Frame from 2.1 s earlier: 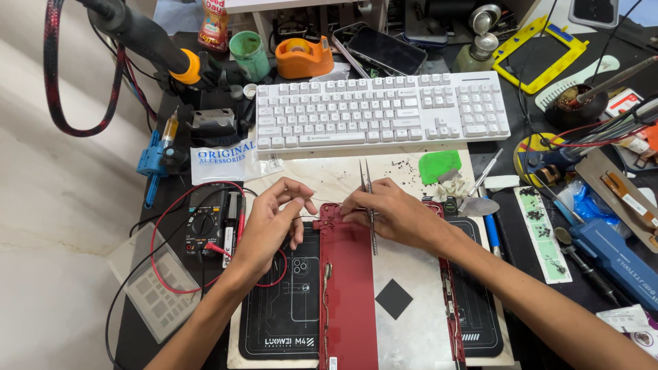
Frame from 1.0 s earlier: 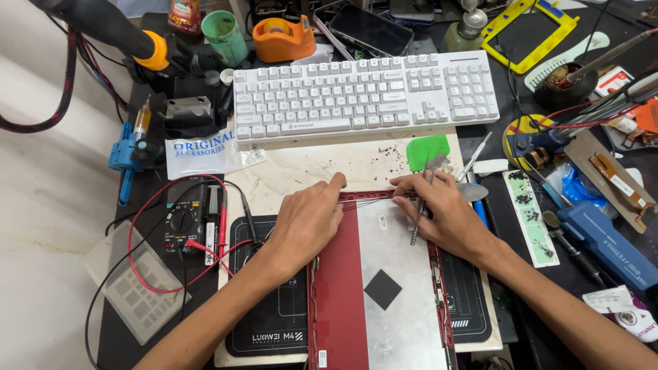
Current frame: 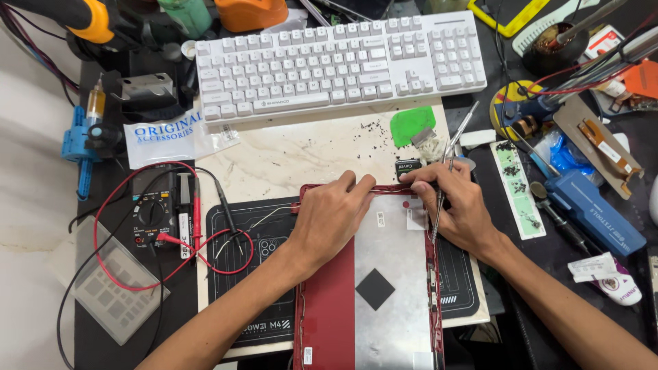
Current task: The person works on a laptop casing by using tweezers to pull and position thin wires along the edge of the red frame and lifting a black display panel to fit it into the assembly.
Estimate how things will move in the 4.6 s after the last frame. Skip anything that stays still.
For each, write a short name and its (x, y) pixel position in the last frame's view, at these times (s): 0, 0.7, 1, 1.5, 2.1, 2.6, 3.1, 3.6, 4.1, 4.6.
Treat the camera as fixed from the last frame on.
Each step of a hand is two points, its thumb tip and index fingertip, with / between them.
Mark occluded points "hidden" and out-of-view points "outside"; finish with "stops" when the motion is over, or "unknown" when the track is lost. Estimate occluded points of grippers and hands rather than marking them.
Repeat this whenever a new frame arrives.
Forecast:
metal tweezers: (441, 199) (440, 201) (446, 199) (443, 200) (431, 207) (420, 217) (419, 212) stops
left hand: (371, 198)/(365, 188) (372, 196)/(366, 195) (376, 192)/(368, 190) (372, 203)/(384, 186) (379, 193)/(373, 188) (382, 190)/(376, 185) (381, 193)/(374, 188) (376, 191)/(366, 189) (375, 192)/(366, 191) (369, 190)/(360, 189)
right hand: (415, 185)/(410, 181) (413, 187)/(408, 185) (419, 182)/(408, 182) (412, 192)/(407, 188) (398, 213)/(401, 203) (393, 218)/(405, 208) (392, 221)/(405, 208) (391, 219)/(406, 208) stops

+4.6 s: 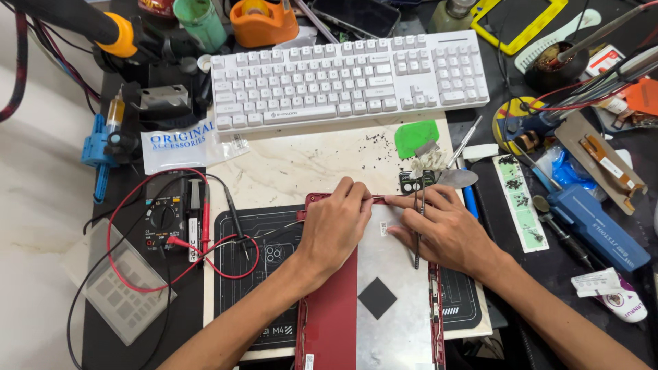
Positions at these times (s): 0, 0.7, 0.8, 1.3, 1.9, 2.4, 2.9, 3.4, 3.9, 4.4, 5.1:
metal tweezers: (419, 220) (416, 224) (414, 227) (416, 226) (409, 232) (412, 231) (410, 233) (405, 232) (409, 232) (409, 233) (391, 225)
thin white and black antenna wires: (302, 222) (305, 226) (305, 226) (305, 227) (303, 224) (296, 223) (299, 224) (300, 223) (297, 219) (289, 218) (351, 200)
left hand: (371, 201)/(362, 200) (375, 212)/(366, 207) (374, 212)/(367, 206) (368, 218)/(368, 207) (371, 205)/(361, 202) (362, 203)/(353, 203) (365, 203)/(355, 199) (367, 201)/(357, 199) (351, 210)/(357, 200) (356, 196)/(349, 193) (344, 199)/(337, 200)
right hand: (393, 231)/(411, 223) (392, 234)/(415, 230) (392, 234)/(410, 229) (393, 237)/(414, 230) (391, 240)/(401, 227) (391, 241)/(409, 230) (388, 241)/(404, 232) (385, 241)/(402, 230) (387, 242)/(408, 233) (387, 241)/(409, 233) (375, 235)/(387, 225)

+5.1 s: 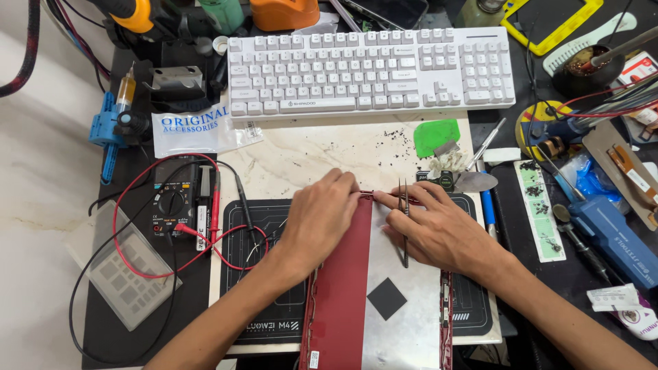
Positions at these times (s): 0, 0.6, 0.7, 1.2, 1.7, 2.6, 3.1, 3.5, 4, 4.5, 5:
metal tweezers: (404, 222) (400, 221) (397, 220) (394, 217) (389, 217) (389, 217) (379, 213) (378, 213) (380, 217) (383, 219) (386, 218)
thin white and black antenna wires: (364, 193) (353, 193) (352, 192) (352, 192) (348, 193) (350, 193) (345, 192) (348, 189) (341, 192) (313, 203) (302, 210)
left hand: (357, 192)/(349, 192) (344, 193)/(338, 192) (345, 195)/(338, 192) (344, 195)/(337, 194) (346, 196)/(338, 191) (342, 200)/(335, 193) (342, 198)/(334, 191) (333, 207)/(335, 191) (322, 206)/(331, 191) (293, 211)/(307, 185) (285, 216)/(304, 189)
right hand: (387, 230)/(400, 221) (386, 229)/(401, 225) (386, 228)/(399, 225) (382, 226)/(394, 220) (380, 227)/(391, 221) (377, 226)/(385, 217) (373, 225)/(368, 210) (379, 227)/(370, 213) (368, 223)/(370, 213) (370, 224)/(376, 218) (371, 223)/(374, 213)

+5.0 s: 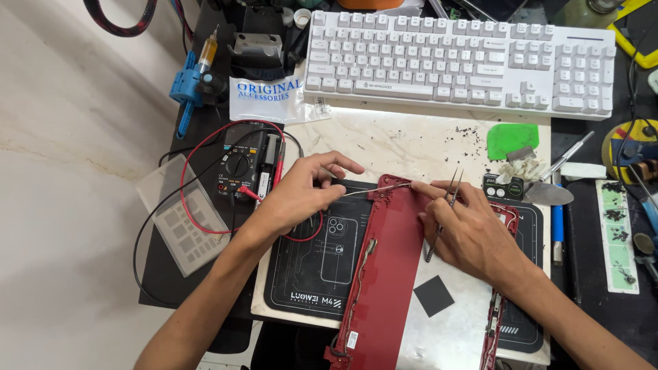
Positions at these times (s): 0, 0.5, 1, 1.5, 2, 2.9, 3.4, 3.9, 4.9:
thin white and black antenna wires: (358, 192) (361, 191) (358, 196) (353, 185) (345, 170) (348, 167) (372, 173) (382, 176) (400, 181)
left hand: (340, 195)/(362, 171) (336, 194)/(355, 194) (342, 195)/(365, 187) (317, 196)/(335, 166) (328, 169)/(331, 159) (287, 156)/(282, 136) (351, 182)/(376, 158) (369, 184)/(376, 168) (396, 181)/(389, 177)

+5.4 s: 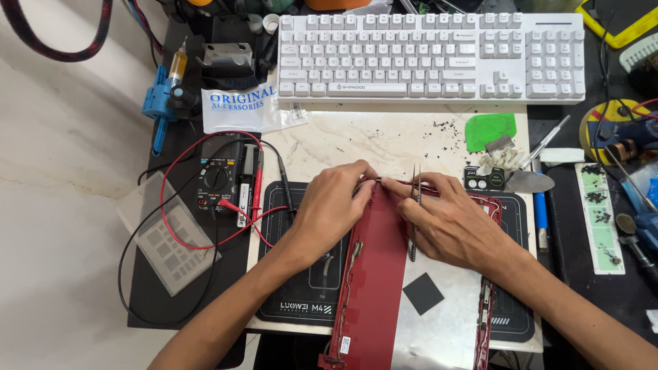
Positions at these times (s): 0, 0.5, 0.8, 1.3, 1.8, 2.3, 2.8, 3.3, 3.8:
thin white and black antenna wires: (370, 180) (367, 176) (368, 175) (365, 181) (363, 187) (371, 199) (372, 204) stops
left hand: (372, 182)/(371, 178) (374, 174)/(368, 173) (374, 174)/(368, 174) (367, 185)/(364, 182) (358, 196)/(356, 187) (369, 204)/(367, 199) (370, 208)/(372, 197) (376, 221)/(375, 203) (377, 221)/(377, 204)
right hand: (421, 222)/(412, 210) (421, 222)/(410, 207) (417, 222)/(409, 208) (418, 224)/(410, 211) (413, 222)/(408, 210) (414, 227)/(401, 210) stops

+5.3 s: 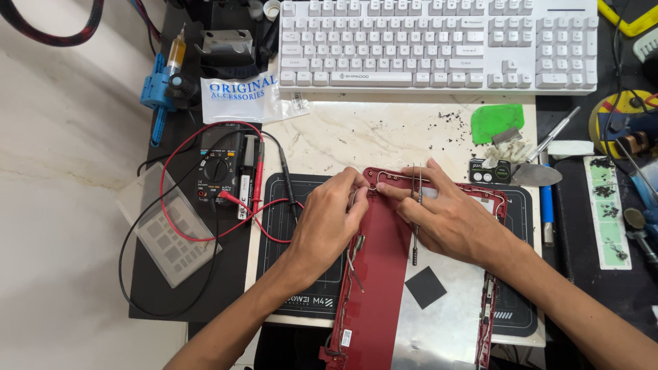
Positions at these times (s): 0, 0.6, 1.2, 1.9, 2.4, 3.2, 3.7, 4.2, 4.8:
left hand: (365, 192)/(359, 189) (365, 192)/(359, 189) (366, 199)/(359, 193) (373, 202)/(366, 201) stops
right hand: (405, 217)/(401, 206) (409, 216)/(407, 205) (408, 216)/(418, 214) (408, 216)/(409, 209) (403, 220)/(398, 209) (402, 216)/(407, 212) (404, 218)/(399, 207) (406, 219)/(406, 212) (402, 216)/(412, 212)

